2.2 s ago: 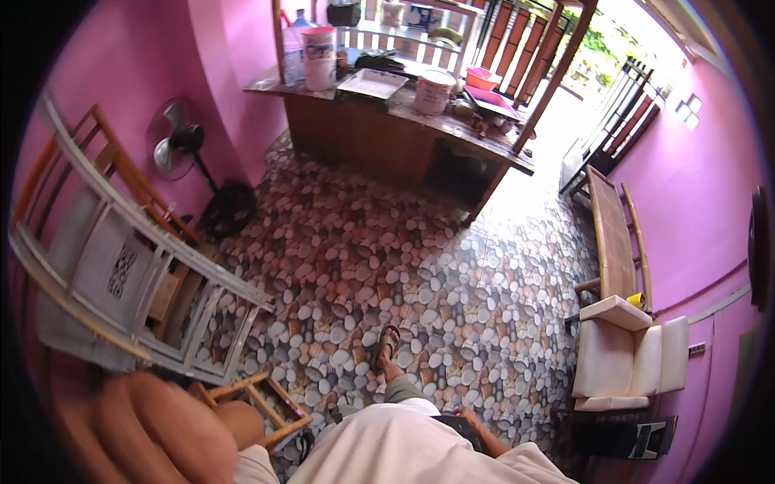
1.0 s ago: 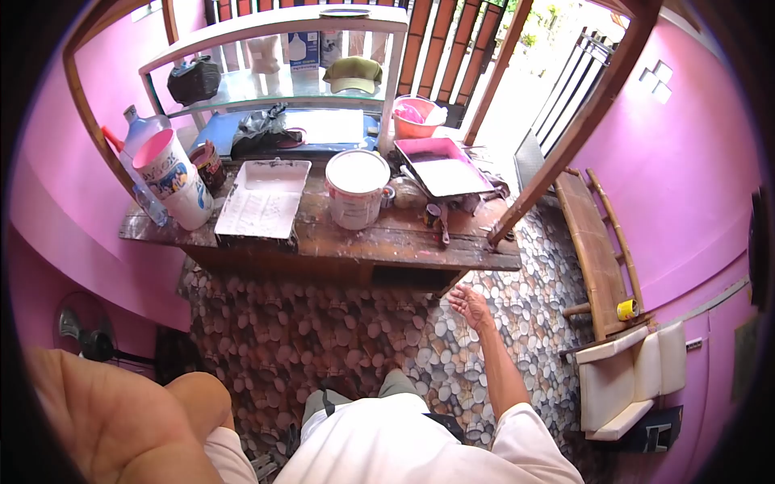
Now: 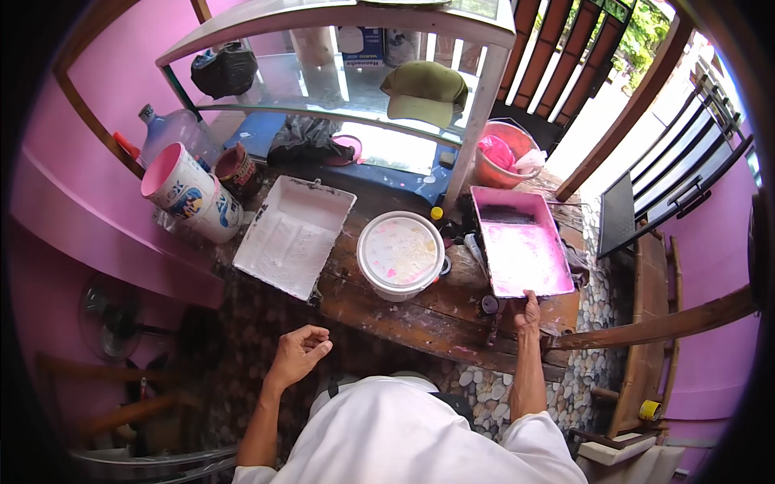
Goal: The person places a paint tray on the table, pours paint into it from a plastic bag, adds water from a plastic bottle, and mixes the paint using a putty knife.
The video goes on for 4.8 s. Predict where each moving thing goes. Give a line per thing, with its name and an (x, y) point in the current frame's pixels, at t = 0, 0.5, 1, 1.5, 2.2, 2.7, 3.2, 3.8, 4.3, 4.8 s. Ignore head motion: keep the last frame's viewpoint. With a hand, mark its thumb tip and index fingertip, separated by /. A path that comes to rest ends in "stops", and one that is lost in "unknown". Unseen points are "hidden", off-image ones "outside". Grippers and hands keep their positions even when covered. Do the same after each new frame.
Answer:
pink paint tray: (521, 242) (534, 265) (501, 324) (349, 276) (282, 216) (297, 207) (298, 209) (294, 215) stops
left hand: (329, 342)/(326, 333) (275, 283)/(272, 292) (275, 284)/(279, 291) (230, 332)/(260, 290) (232, 240)/(238, 222) (251, 223)/(256, 208) (252, 223)/(257, 210) (243, 227)/(246, 226) (245, 232)/(245, 225) (227, 240)/(225, 244)
right hand: (525, 290)/(525, 288) (529, 332)/(531, 324) (465, 422)/(485, 403) (331, 387)/(345, 376) (301, 273)/(306, 269) (304, 259)/(307, 263) (309, 267)/(315, 268) (308, 277)/(315, 279) (304, 278)/(314, 279) (314, 274)/(324, 271)

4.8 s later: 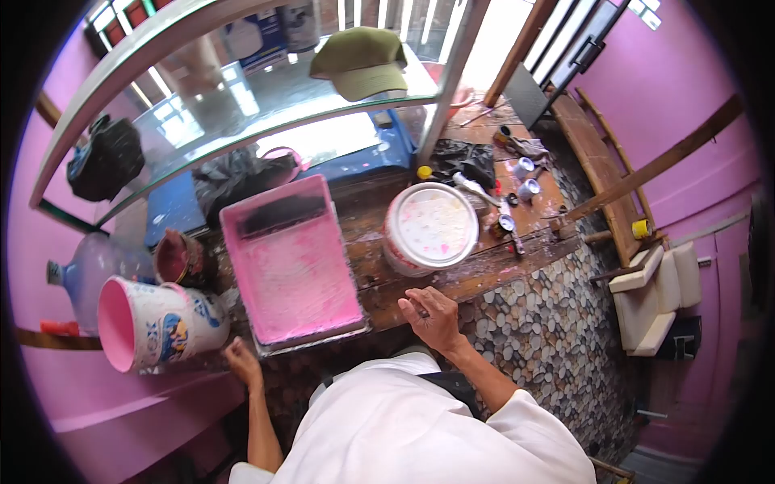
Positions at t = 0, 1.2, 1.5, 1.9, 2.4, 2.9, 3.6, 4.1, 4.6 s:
pink paint tray: (291, 263) (291, 263) (291, 263) (291, 263) (291, 263) (291, 262) (298, 265) (365, 270) (441, 244)
plastic bag of pink paint: hidden (437, 93) (444, 83) (463, 61) (532, 93) (549, 246) (571, 291) (589, 282) (598, 300)
left hand: (237, 339)/(236, 344) (368, 408)/(368, 410) (363, 391)/(362, 391) (349, 392)/(348, 393) (318, 342)/(324, 349) (311, 320)/(314, 324) (320, 331)/(315, 326) (388, 365)/(386, 363) (465, 322)/(463, 321)
right hand: (404, 301)/(411, 291) (431, 76)/(428, 75) (456, 58)/(452, 60) (484, 29)/(480, 31) (568, 46)/(560, 44) (618, 199)/(608, 198) (609, 264)/(604, 266) (621, 263)/(616, 267) (632, 280)/(627, 284)

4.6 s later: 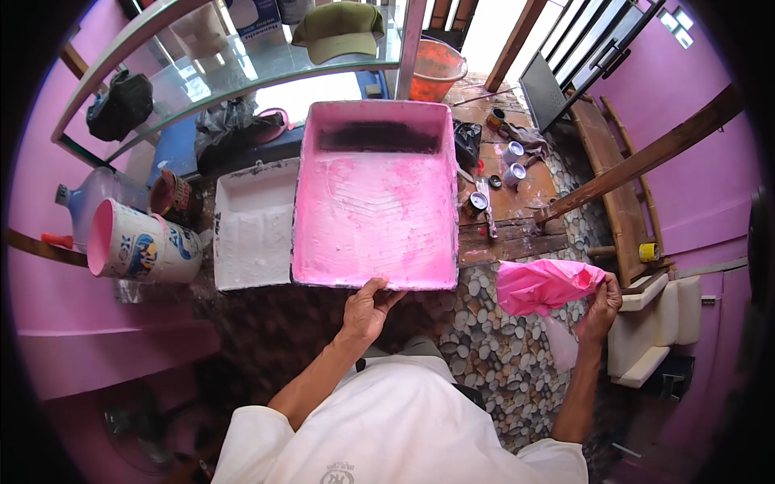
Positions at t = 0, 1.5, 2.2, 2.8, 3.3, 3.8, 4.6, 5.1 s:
pink paint tray: (377, 197) (382, 173) stops
plastic bag of pink paint: (547, 288) (578, 258) (506, 155) (453, 144) (459, 152) (450, 135) (432, 103) (397, 87)
left hand: (383, 279)/(381, 277) (532, 283)/(520, 226) (477, 196)/(509, 198) (417, 145)/(466, 163) (427, 137)/(454, 144) (436, 107)/(460, 121) (429, 72)/(453, 83) (396, 52)/(423, 57)
right hand: (600, 277)/(593, 280) (615, 236)/(610, 236) (527, 60)/(526, 71) (442, 69)/(443, 79) (450, 90)/(459, 96) (429, 86)/(439, 93) (395, 66)/(406, 74) (350, 60)/(363, 65)

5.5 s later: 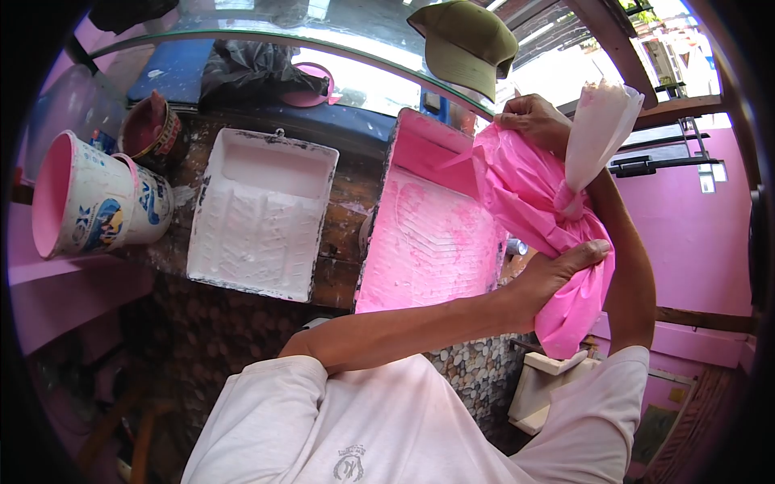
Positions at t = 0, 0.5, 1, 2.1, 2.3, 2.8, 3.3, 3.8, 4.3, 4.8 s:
plastic bag of pink paint: (550, 224) (542, 228) (559, 226) (491, 219) (491, 185) (532, 153) (549, 151) (517, 197) (546, 198) (516, 196)
left hand: (601, 246)/(605, 254) (590, 248)/(590, 246) (607, 247)/(605, 243) (559, 239)/(542, 239) (519, 164)/(518, 179) (622, 153)/(597, 135) (635, 142)/(589, 127) (581, 162)/(565, 156) (615, 172)/(604, 165) (567, 263)/(564, 200)
right hand: (494, 115)/(501, 129) (489, 128)/(497, 140) (511, 135)/(515, 147) (525, 149)/(520, 148) (519, 164)/(514, 154) (525, 160)/(518, 161) (530, 168)/(522, 172) (503, 226)/(513, 212) (497, 217)/(533, 200) (492, 216)/(517, 207)

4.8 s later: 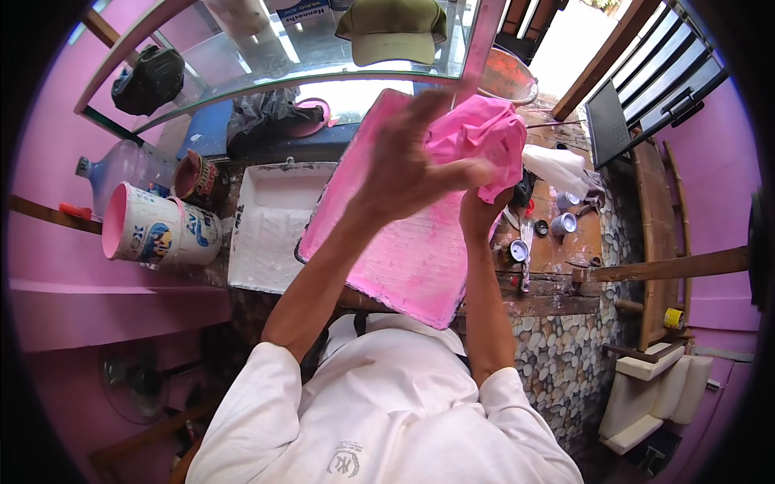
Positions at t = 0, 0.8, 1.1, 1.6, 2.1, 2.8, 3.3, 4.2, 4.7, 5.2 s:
pink paint tray: (397, 224) (425, 222) (426, 221) (429, 215) stops
plastic bag of pink paint: (482, 143) (521, 92) (528, 84) (513, 139) (497, 158) (501, 160) (526, 145) (506, 74) (493, 79) (493, 79)
left hand: (486, 171)/(459, 99) (349, 240)/(353, 243) (351, 236)/(355, 252) (352, 234)/(357, 248) (352, 234)/(359, 243) (354, 235)/(360, 238) (336, 232)/(358, 240) (336, 232)/(340, 262) (341, 246)/(345, 256) (337, 267)/(349, 258)
right hand: (461, 173)/(490, 155) (520, 105)/(521, 104) (531, 92)/(533, 90) (543, 129)/(530, 120) (529, 145)/(523, 144) (500, 167)/(511, 161) (547, 130)/(547, 129) (512, 47)/(509, 47) (524, 178)/(519, 176) (503, 228)/(490, 236)

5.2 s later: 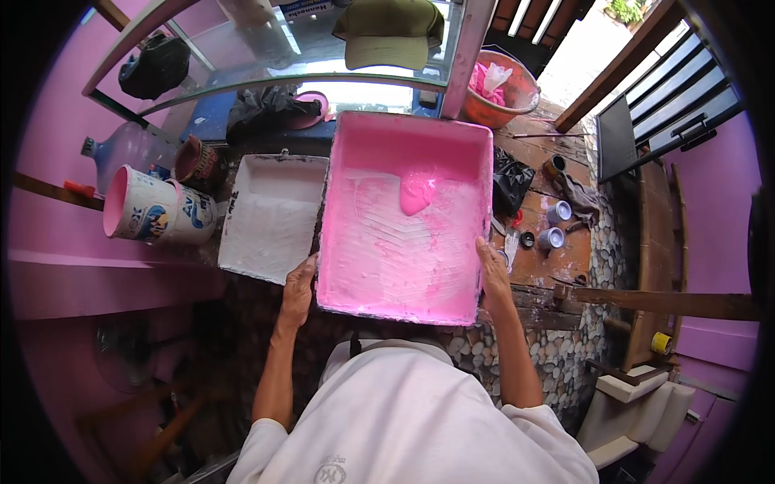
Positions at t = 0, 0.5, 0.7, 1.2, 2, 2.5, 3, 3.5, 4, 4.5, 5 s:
pink paint tray: (406, 218) (405, 221) (411, 227) (370, 263) (256, 272) (264, 268) stops
small clear plastic water bottle: hidden hidden hidden (137, 239) (137, 239) (137, 239) (137, 239) (136, 231) (125, 298) (201, 308) (277, 274)
left hand: (313, 263)/(326, 255) (298, 278)/(321, 267) (307, 297)/(330, 279) (258, 344)/(280, 333) (197, 309)/(205, 303) (204, 312)/(218, 311) (148, 256)/(146, 256) (132, 220)/(131, 219) (120, 283)/(120, 272) (182, 306)/(185, 295) (181, 298)/(183, 307)
right hand: (477, 240)/(465, 246) (478, 244)/(468, 245) (490, 249)/(478, 250) (463, 306)/(452, 310) (282, 296)/(283, 295) (303, 301)/(308, 295) (401, 361)/(400, 360) (313, 392)/(321, 390) (166, 332)/(170, 303) (224, 322)/(231, 290) (283, 284)/(298, 255)

